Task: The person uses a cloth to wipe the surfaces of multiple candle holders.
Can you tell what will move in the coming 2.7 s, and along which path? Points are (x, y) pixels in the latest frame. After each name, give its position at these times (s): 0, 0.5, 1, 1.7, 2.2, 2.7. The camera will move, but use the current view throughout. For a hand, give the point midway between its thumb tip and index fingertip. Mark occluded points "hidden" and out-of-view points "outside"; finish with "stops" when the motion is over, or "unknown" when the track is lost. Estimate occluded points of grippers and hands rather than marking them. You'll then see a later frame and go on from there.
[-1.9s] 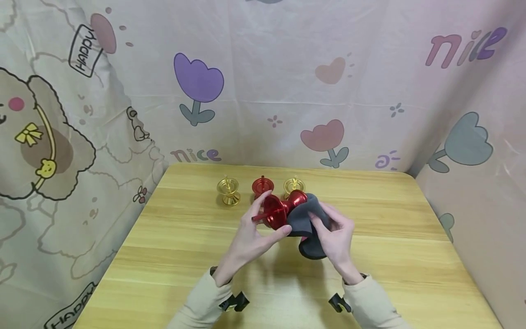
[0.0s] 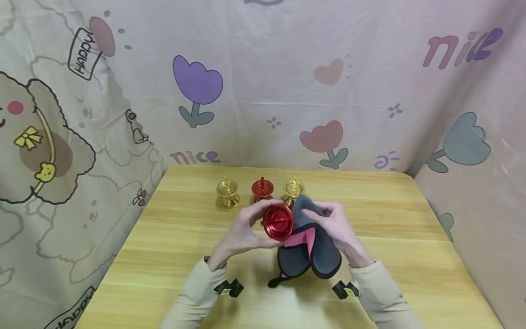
red candle holder: (279, 222) (281, 205) (281, 213) stops
gray and pink cloth: (308, 240) (305, 226) (310, 228) (298, 235) (306, 237) (303, 249)
left hand: (277, 223) (273, 205) (275, 218) (261, 208) (265, 207) (266, 205)
right hand: (296, 210) (302, 204) (307, 207) (297, 225) (298, 215) (292, 237)

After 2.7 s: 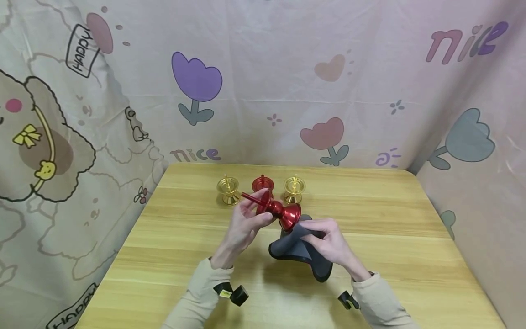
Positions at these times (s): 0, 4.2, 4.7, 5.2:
red candle holder: (278, 210) (326, 197) stops
gold candle holder: (293, 190) (295, 197) (289, 203) (287, 206)
gray and pink cloth: (302, 247) hidden hidden (362, 235)
left hand: (266, 203) (295, 194) (289, 198) (286, 204)

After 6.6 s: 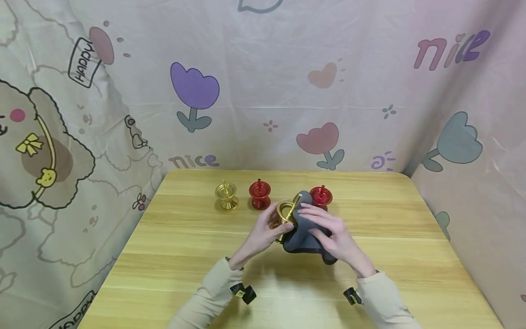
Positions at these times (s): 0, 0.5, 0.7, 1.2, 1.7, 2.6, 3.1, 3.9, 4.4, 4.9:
gold candle holder: (286, 218) (285, 219) (285, 222) (286, 228) (291, 224) (292, 230) (286, 233) (287, 227) (289, 226) (285, 235)
left hand: (288, 214) (287, 216) (286, 218) (285, 221) (288, 230) (283, 230) (282, 233) (282, 230) (283, 229) (280, 233)
right hand: (299, 225) (295, 230) (298, 229) (302, 228) (313, 222) (310, 223) (305, 226) (305, 222) (307, 221) (304, 226)

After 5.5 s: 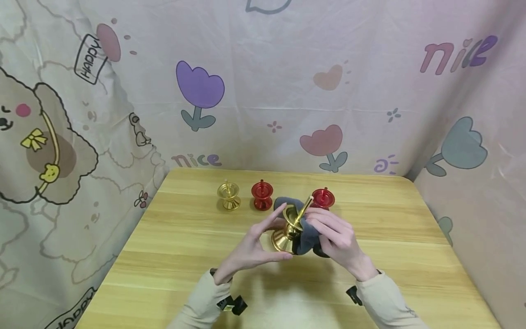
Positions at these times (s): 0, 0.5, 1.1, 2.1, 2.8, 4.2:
gold candle holder: (289, 229) (290, 228) (288, 234) (285, 229) (293, 238) (294, 242)
gray and pink cloth: (307, 234) (307, 232) (308, 240) (311, 245) (310, 237) (323, 245)
left hand: (285, 232) (284, 230) (281, 236) (283, 234) (285, 238) (285, 247)

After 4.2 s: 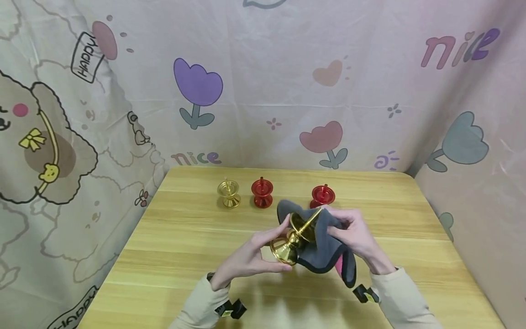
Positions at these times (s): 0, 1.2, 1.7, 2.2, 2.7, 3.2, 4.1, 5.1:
gold candle holder: (293, 239) (293, 247) (292, 245) (294, 247) (284, 230) (288, 233) (296, 216) (297, 224)
gray and pink cloth: (322, 242) (318, 240) (320, 245) (320, 241) (308, 247) (306, 239) (315, 225) (318, 232)
left hand: (285, 245) (287, 250) (285, 250) (286, 251) (282, 237) (282, 242) (285, 221) (285, 220)
right hand: (316, 226) (310, 229) (316, 229) (312, 226) (301, 235) (309, 230) (314, 210) (311, 212)

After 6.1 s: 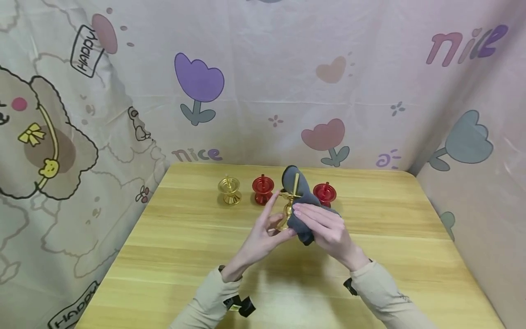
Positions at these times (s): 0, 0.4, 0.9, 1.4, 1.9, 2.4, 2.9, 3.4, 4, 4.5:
gray and pink cloth: (303, 212) (307, 221) (310, 235) (303, 231) (302, 232) (301, 230) (304, 232) (305, 233) (306, 238) (306, 240)
right hand: (294, 221) (302, 213) (303, 209) (287, 218) (290, 213) (285, 217) (292, 214) (292, 214) (296, 218) (298, 218)

